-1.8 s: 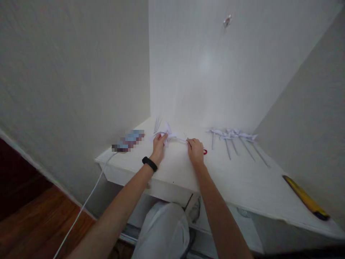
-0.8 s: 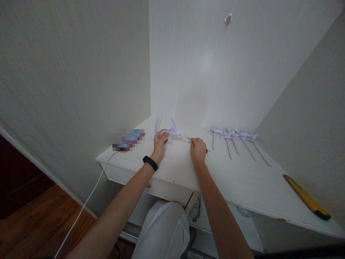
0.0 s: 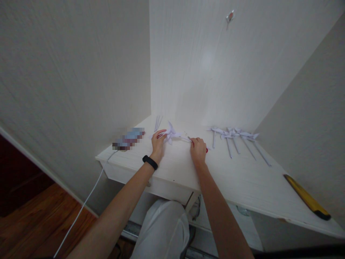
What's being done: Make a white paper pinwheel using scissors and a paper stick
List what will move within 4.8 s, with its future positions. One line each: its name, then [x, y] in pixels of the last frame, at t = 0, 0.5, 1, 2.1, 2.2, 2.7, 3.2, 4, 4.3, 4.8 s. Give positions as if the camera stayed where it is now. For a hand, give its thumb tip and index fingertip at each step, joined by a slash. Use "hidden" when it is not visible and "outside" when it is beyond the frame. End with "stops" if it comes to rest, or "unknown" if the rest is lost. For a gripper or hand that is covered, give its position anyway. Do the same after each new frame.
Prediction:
left hand: [167, 135]/[165, 131] [170, 136]/[165, 134] [174, 136]/[174, 136] [170, 136]/[171, 135] [170, 135]/[171, 136] [170, 135]/[170, 134] [170, 137]/[169, 135] [168, 134]/[167, 134] stops

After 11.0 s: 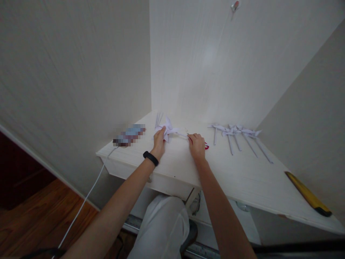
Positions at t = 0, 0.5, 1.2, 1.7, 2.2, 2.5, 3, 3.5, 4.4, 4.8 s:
left hand: [166, 127]/[167, 129] [168, 128]/[168, 130] [171, 130]/[169, 131] [172, 131]/[171, 132] [173, 131]/[171, 130] [170, 129]/[168, 129] stops

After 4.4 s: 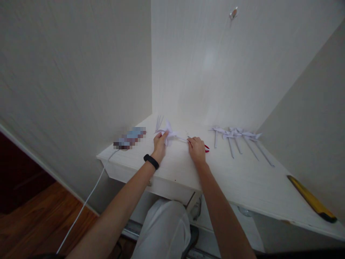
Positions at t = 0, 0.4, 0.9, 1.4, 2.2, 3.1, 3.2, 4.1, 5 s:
white paper pinwheel on a stick: [169, 132] [169, 132] [167, 133] [178, 117] [196, 124] [200, 129] [202, 129] [210, 129] [209, 129]
right hand: [189, 142]/[187, 141] [189, 142]/[187, 141] [192, 143]/[190, 141] [194, 140]/[193, 140] [207, 145]/[204, 142] [208, 148]/[212, 146] [208, 148]/[212, 146] [216, 149]/[216, 147] [212, 144]/[209, 141]

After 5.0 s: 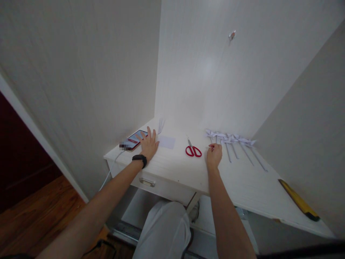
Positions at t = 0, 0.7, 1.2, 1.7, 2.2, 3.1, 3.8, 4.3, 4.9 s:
thin rolled paper stick: [160, 126] [160, 126] [160, 126] [160, 126] [162, 124] [177, 132] [184, 141] [182, 139] [181, 143]
left hand: [159, 142]/[155, 130] [159, 141]/[155, 132] [165, 143]/[164, 145] [160, 133]/[162, 132] [159, 132]/[159, 131] [169, 140]/[171, 137] [176, 152]/[179, 146] [177, 152]/[180, 147] [174, 146]/[171, 139]
right hand: [213, 148]/[210, 146] [213, 149]/[209, 147] [200, 148]/[198, 150] stops

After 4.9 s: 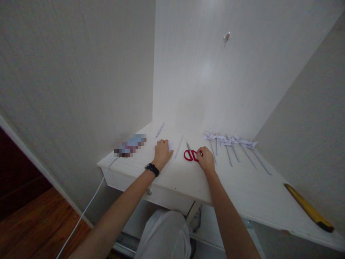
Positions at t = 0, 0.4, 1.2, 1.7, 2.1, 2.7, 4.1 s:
white paper square: [166, 145] [169, 145] [168, 146] [168, 145] [167, 145] [166, 144] [179, 141]
left hand: [172, 150]/[169, 143] [170, 151]/[167, 143] [166, 147]/[166, 150] [165, 148]/[166, 150] [168, 148]/[166, 150] [167, 149]/[165, 151] [175, 143]/[174, 143]
right hand: [200, 152]/[197, 154] [199, 152]/[197, 154] [199, 152]/[197, 155] [199, 152]/[197, 155] [199, 152]/[197, 155] [199, 152]/[197, 155] [191, 153]/[189, 155]

